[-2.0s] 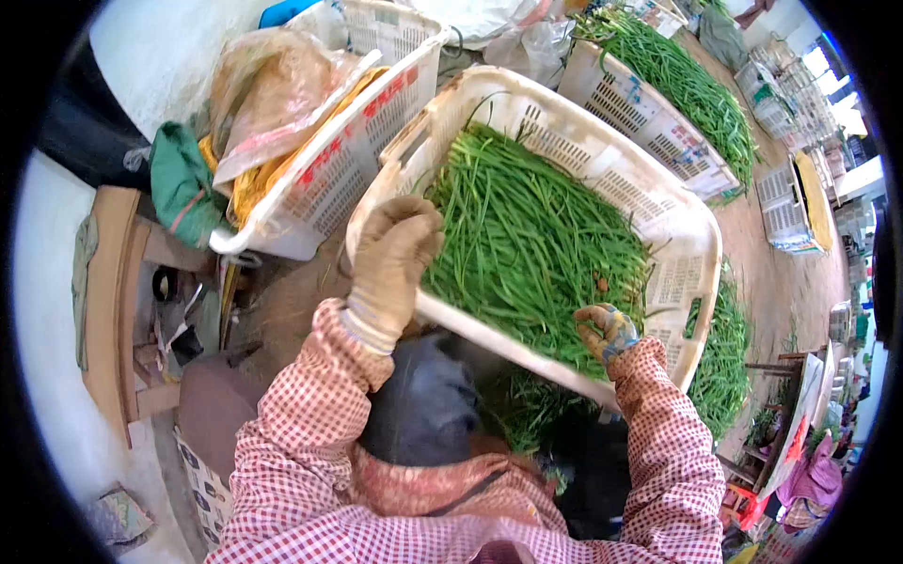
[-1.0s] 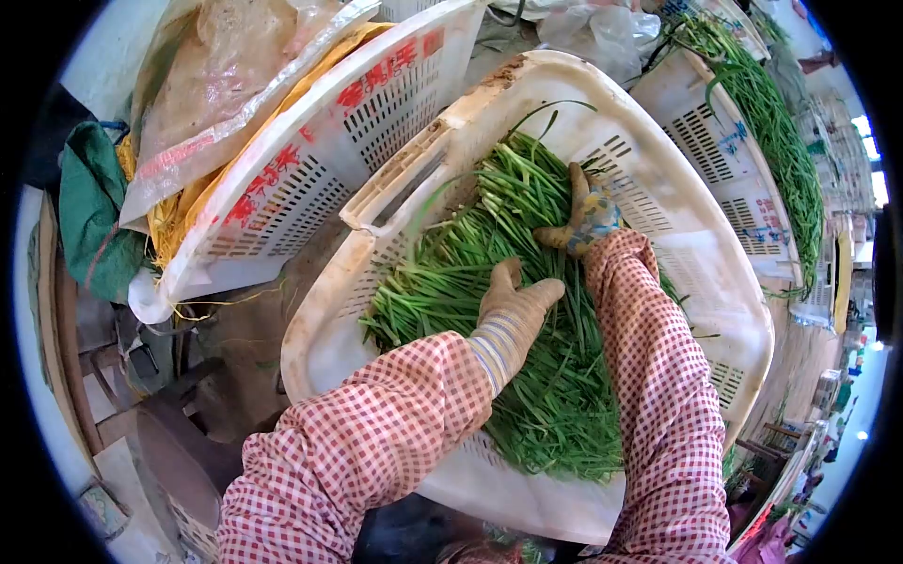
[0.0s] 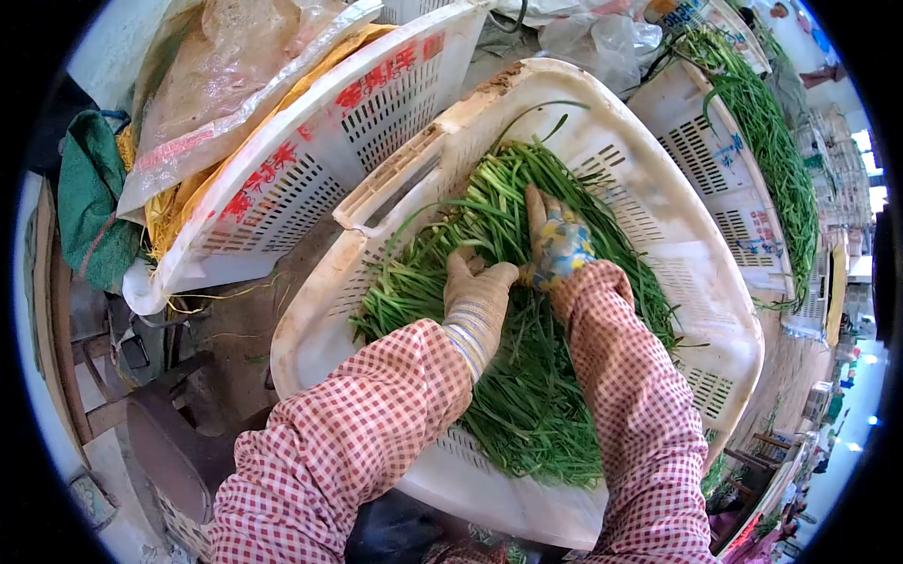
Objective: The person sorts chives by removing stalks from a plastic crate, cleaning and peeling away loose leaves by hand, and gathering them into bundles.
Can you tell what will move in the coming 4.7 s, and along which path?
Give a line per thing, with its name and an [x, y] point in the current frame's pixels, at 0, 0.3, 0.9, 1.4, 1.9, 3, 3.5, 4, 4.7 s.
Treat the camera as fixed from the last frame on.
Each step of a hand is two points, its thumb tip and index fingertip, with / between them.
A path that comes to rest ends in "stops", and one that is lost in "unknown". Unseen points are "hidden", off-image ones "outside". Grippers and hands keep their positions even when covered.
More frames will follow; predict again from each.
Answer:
bunch of green chives: [511, 219] [514, 211] [512, 208] [560, 215] [517, 259] [647, 300] [643, 314] [771, 519] outside
left hand: [511, 270]/[472, 251] [522, 262]/[480, 247] [516, 269]/[500, 250] [494, 229]/[492, 226] [489, 193]/[515, 205] [692, 335]/[691, 296] [571, 362]/[599, 286] outside/[645, 532] outside
right hand: [512, 271]/[536, 187] [517, 254]/[534, 200] [523, 251]/[543, 192] [560, 250]/[575, 194] [547, 319]/[575, 229] [670, 372]/[749, 299] [730, 328]/[754, 312] unknown

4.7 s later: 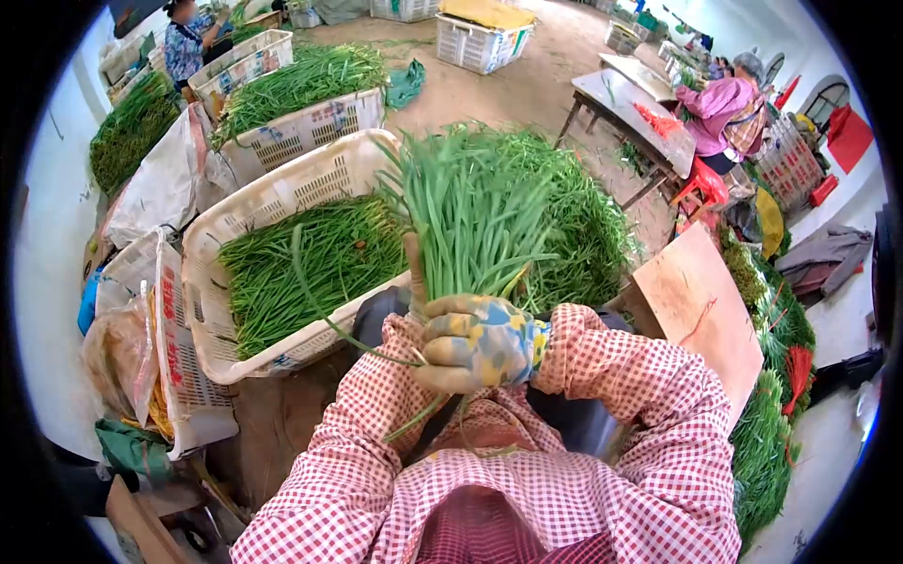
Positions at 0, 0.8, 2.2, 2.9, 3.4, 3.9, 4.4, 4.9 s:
bunch of green chives: [466, 240] [708, 156] [539, 266] [521, 328] [498, 331] [495, 354] [505, 350] [504, 362]
handful of loose chive leaves: hidden hidden hidden hidden hidden [521, 306] [526, 293] [521, 282]
left hand: [410, 236]/[475, 219] [686, 248]/[690, 214] [543, 280]/[545, 269] [501, 387]/[503, 330] [472, 391]/[467, 325] [484, 413]/[467, 350] [497, 389]/[484, 350] [483, 385]/[476, 369]
right hand: [446, 374]/[423, 372] [693, 179]/[707, 152] [568, 327]/[563, 292] [611, 256]/[601, 262] [525, 318]/[523, 309] [523, 332]/[514, 325] [534, 321]/[535, 303] [544, 292]/[543, 291]

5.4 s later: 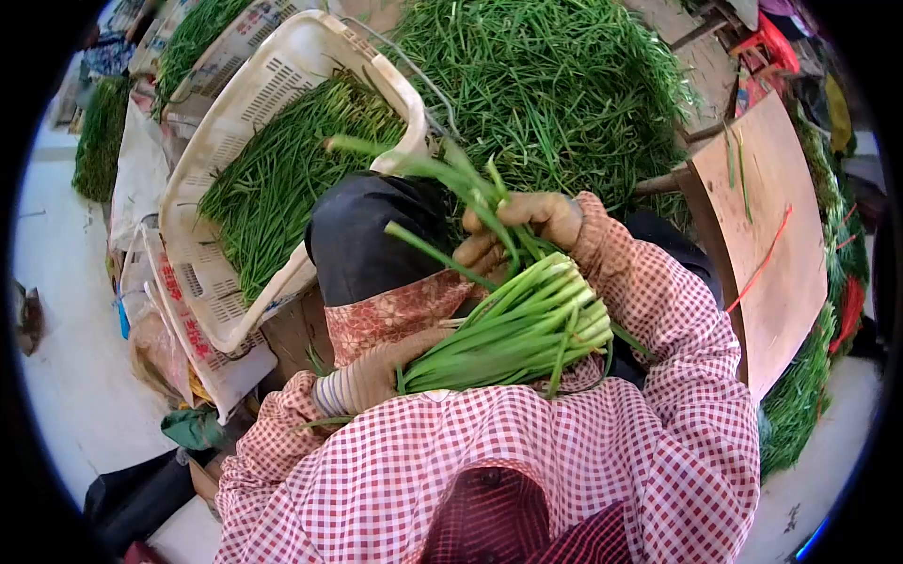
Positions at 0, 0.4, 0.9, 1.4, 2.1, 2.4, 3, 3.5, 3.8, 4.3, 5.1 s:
bunch of green chives: [501, 331] [522, 351] [510, 322] [486, 316] [483, 308] [482, 307] [477, 303] [447, 290] [450, 291] [456, 300] [461, 296]
handful of loose chive leaves: [466, 186] [510, 245] [720, 172] [508, 223] [520, 214] [508, 222] [475, 181] hidden hidden hidden hidden
left hand: [440, 405]/[460, 326] [470, 414]/[482, 331] [461, 399]/[463, 326] [454, 388]/[432, 313] [461, 381]/[432, 310] [462, 376]/[433, 308] [454, 371]/[437, 301] [434, 374]/[413, 311] [434, 375]/[415, 313] [435, 375]/[411, 313] [437, 350]/[421, 293]
right hand: [503, 204]/[466, 218] [540, 295]/[498, 272] [693, 206]/[676, 183] [553, 253]/[543, 242] [525, 282]/[535, 219] [513, 284]/[503, 232] [520, 185]/[521, 191] [528, 211]/[508, 194] [516, 260]/[501, 184] [510, 225]/[511, 215] [650, 129]/[650, 118]

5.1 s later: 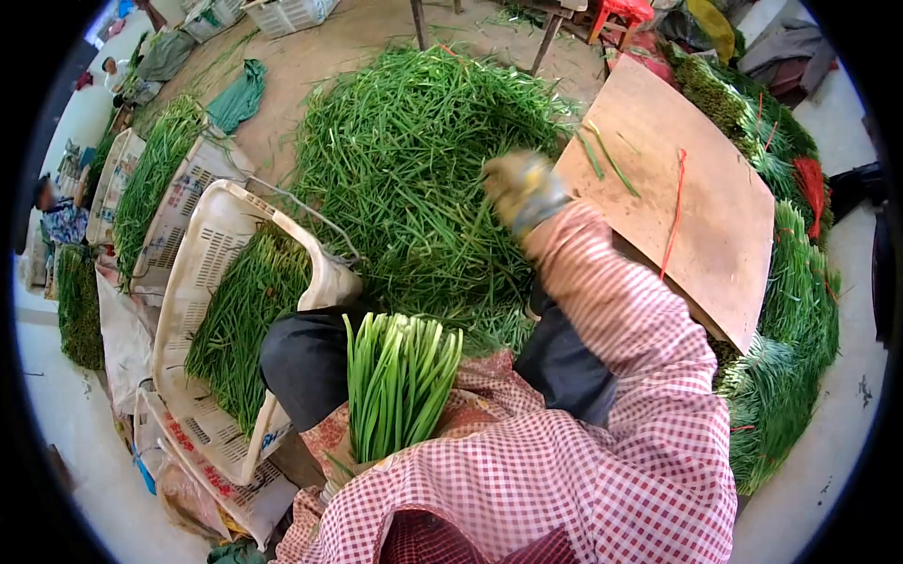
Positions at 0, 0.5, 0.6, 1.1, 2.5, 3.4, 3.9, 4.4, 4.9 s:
bunch of green chives: [398, 388] [402, 383] [401, 385] [366, 396] [395, 389] [394, 399] [396, 430] [396, 430] [404, 412]
left hand: [392, 436]/[368, 395] [394, 457]/[372, 414] [394, 457]/[374, 414] [381, 470]/[364, 424] [387, 461]/[364, 418] [411, 470]/[393, 402] [406, 401]/[375, 334] [408, 351]/[416, 327] [438, 334]/[425, 322]
right hand: [496, 179]/[493, 169] [430, 279]/[412, 252] [410, 326]/[391, 297] [447, 230]/[454, 228] [448, 242]/[441, 234] [413, 365]/[372, 271] [402, 348]/[385, 315] [421, 352]/[406, 323] [423, 347]/[419, 289]

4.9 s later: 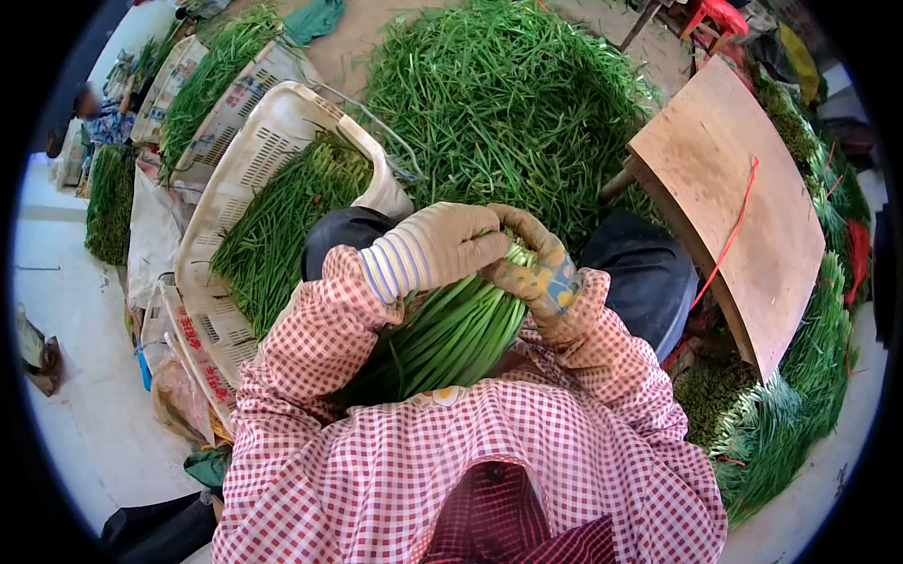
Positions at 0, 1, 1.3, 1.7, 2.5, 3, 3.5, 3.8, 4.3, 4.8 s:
bunch of green chives: [449, 331] [461, 333] [475, 340] [457, 305] [424, 122] [409, 142] [408, 113] [526, 89] [496, 102] [473, 125]
left hand: [506, 255]/[493, 241] [483, 164]/[477, 146] [500, 357]/[507, 314] [524, 288]/[529, 178] [442, 191]/[531, 179] [449, 213]/[483, 181] [462, 220]/[475, 167] [525, 249]/[494, 188] [517, 250]/[467, 179] [496, 263]/[462, 192]
right hand: [489, 264]/[494, 206] [512, 262]/[517, 227] [508, 271]/[515, 255] [606, 145]/[613, 137] [506, 272]/[491, 230] [442, 361]/[407, 337] [526, 270]/[530, 206] [531, 173]/[484, 168] [492, 154]/[492, 140] [498, 186]/[494, 156]

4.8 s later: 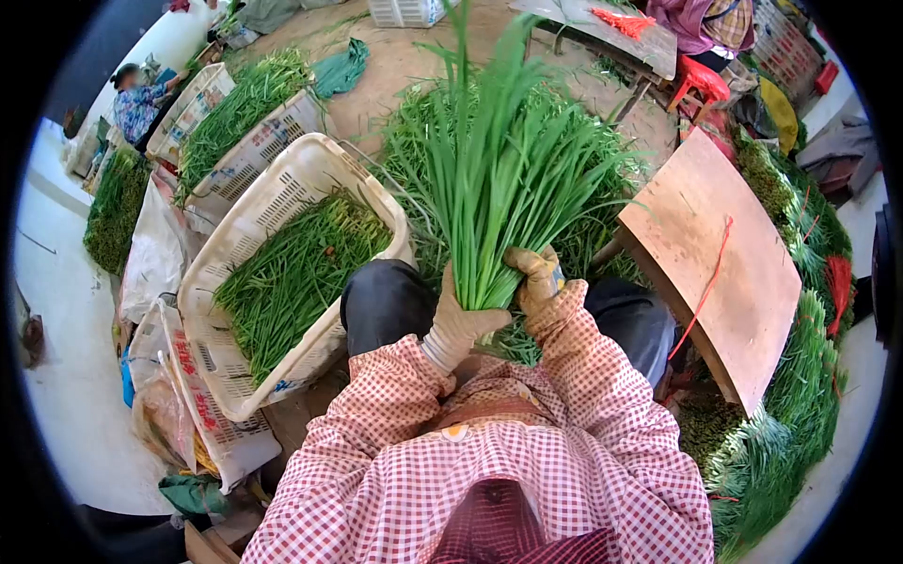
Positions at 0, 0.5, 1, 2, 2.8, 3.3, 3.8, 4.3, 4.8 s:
bunch of green chives: [494, 197] [515, 230] [508, 243] [685, 149] [518, 165] [559, 186] [599, 290] [607, 280] [593, 287]
left hand: [507, 313]/[479, 254] [511, 313]/[476, 273] [498, 351]/[482, 301] [709, 214]/[704, 202] [551, 172]/[555, 168] [602, 214]/[599, 208] [516, 370]/[517, 351] [538, 330]/[522, 307] [451, 277]/[450, 246]
right hand: [512, 249]/[508, 224] [490, 269]/[492, 265] [506, 289]/[492, 284] [668, 214]/[686, 171] [578, 290]/[610, 192] [602, 307]/[624, 238] [642, 383]/[646, 345] [646, 378]/[643, 342] [652, 355]/[656, 309]

